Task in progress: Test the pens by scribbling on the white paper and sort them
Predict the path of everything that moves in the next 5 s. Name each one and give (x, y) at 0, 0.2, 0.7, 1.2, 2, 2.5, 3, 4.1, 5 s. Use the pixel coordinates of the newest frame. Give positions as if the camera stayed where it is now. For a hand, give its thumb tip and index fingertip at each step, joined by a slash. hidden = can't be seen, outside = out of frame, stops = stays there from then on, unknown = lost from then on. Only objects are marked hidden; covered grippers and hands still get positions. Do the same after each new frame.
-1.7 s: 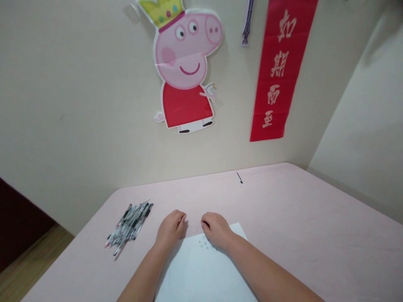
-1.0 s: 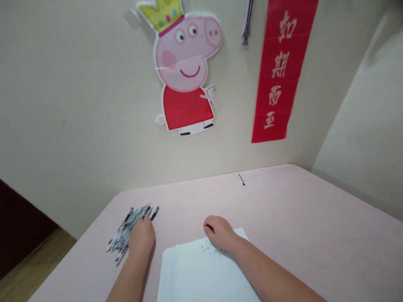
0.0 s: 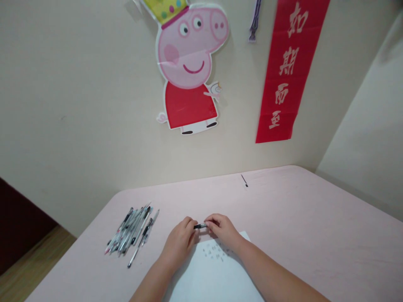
clear gel pen with black grip: (190, 229) (186, 236) (186, 234) (186, 236) (180, 234) (179, 235) (185, 235) (187, 235) (183, 231)
clear pen cap with black clip: (203, 226) (202, 229) (202, 230) (203, 230) (206, 219) (216, 213) hidden hidden hidden
small pen tip cone: hidden hidden hidden hidden (195, 225) (198, 228) (201, 230) (202, 232) (210, 222)
left hand: (196, 231)/(200, 228) (199, 232)/(201, 233) (199, 231)/(199, 236) (200, 233)/(200, 238) (194, 228)/(196, 227) (195, 230)/(197, 233) (197, 234)/(197, 233) (199, 233)/(203, 237) (196, 228)/(199, 229)
right hand: (206, 223)/(203, 226) (207, 229)/(201, 229) (205, 231)/(199, 229) (205, 231)/(200, 230) (211, 219)/(208, 219) (221, 215)/(218, 214) (207, 222)/(204, 220) (205, 231)/(202, 232) (213, 223)/(208, 223)

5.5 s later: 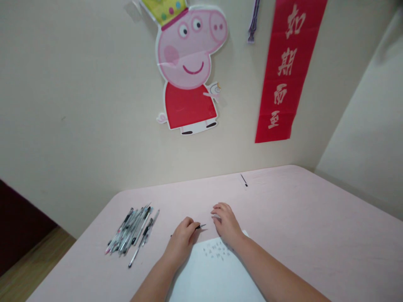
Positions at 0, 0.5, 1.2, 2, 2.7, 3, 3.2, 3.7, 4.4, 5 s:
clear gel pen with black grip: (188, 231) (188, 230) (183, 227) (199, 228) (212, 220) (212, 215) (214, 210) (229, 185) (232, 178) (231, 180)
thin black ink refill: (203, 225) (204, 226) (217, 210) (216, 209) (212, 209) (212, 209) hidden hidden hidden hidden
left hand: (197, 230)/(203, 226) (195, 230)/(202, 226) (185, 231)/(197, 223) (196, 234)/(202, 217) (197, 229)/(201, 219) (196, 229)/(201, 219) (196, 230)/(201, 219) (196, 232)/(202, 226) stops
right hand: (215, 218)/(209, 216) (209, 226)/(204, 228) (227, 211)/(224, 212) (209, 229)/(208, 231) (216, 221)/(210, 211) (215, 218)/(207, 213) (217, 212)/(211, 207) (230, 187)/(227, 183) (231, 182)/(229, 179) (235, 182)/(234, 183)

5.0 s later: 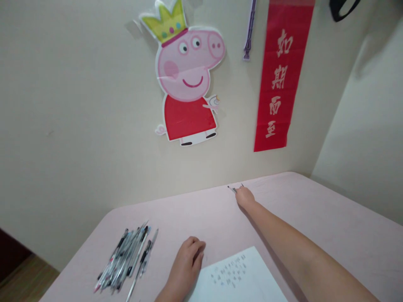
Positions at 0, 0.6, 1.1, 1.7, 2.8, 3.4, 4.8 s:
clear gray gel pen: (150, 250) (150, 250) (150, 250) (150, 250) (157, 246) (154, 243) (207, 242)
left hand: (201, 253)/(208, 248) (201, 253)/(208, 249) (202, 254)/(208, 248) (201, 250)/(206, 252) (167, 238)/(169, 235) (159, 241)/(157, 234) (208, 248)/(208, 240)
right hand: (237, 193)/(236, 194) (237, 195)/(237, 196) (236, 194)/(237, 193) (212, 248)/(207, 248) (216, 254)/(211, 256) (212, 250)/(209, 253) (211, 233)/(208, 236)

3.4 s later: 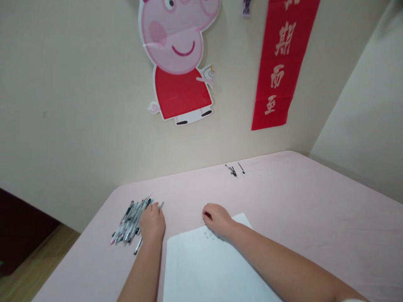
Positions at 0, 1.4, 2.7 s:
clear gray gel pen: (156, 211) (200, 208) (200, 207)
left hand: (159, 209)/(158, 205) (201, 213)/(202, 208) (199, 213)/(201, 215)
right hand: (206, 216)/(203, 218) (203, 201)/(202, 205) (206, 200)/(209, 204)

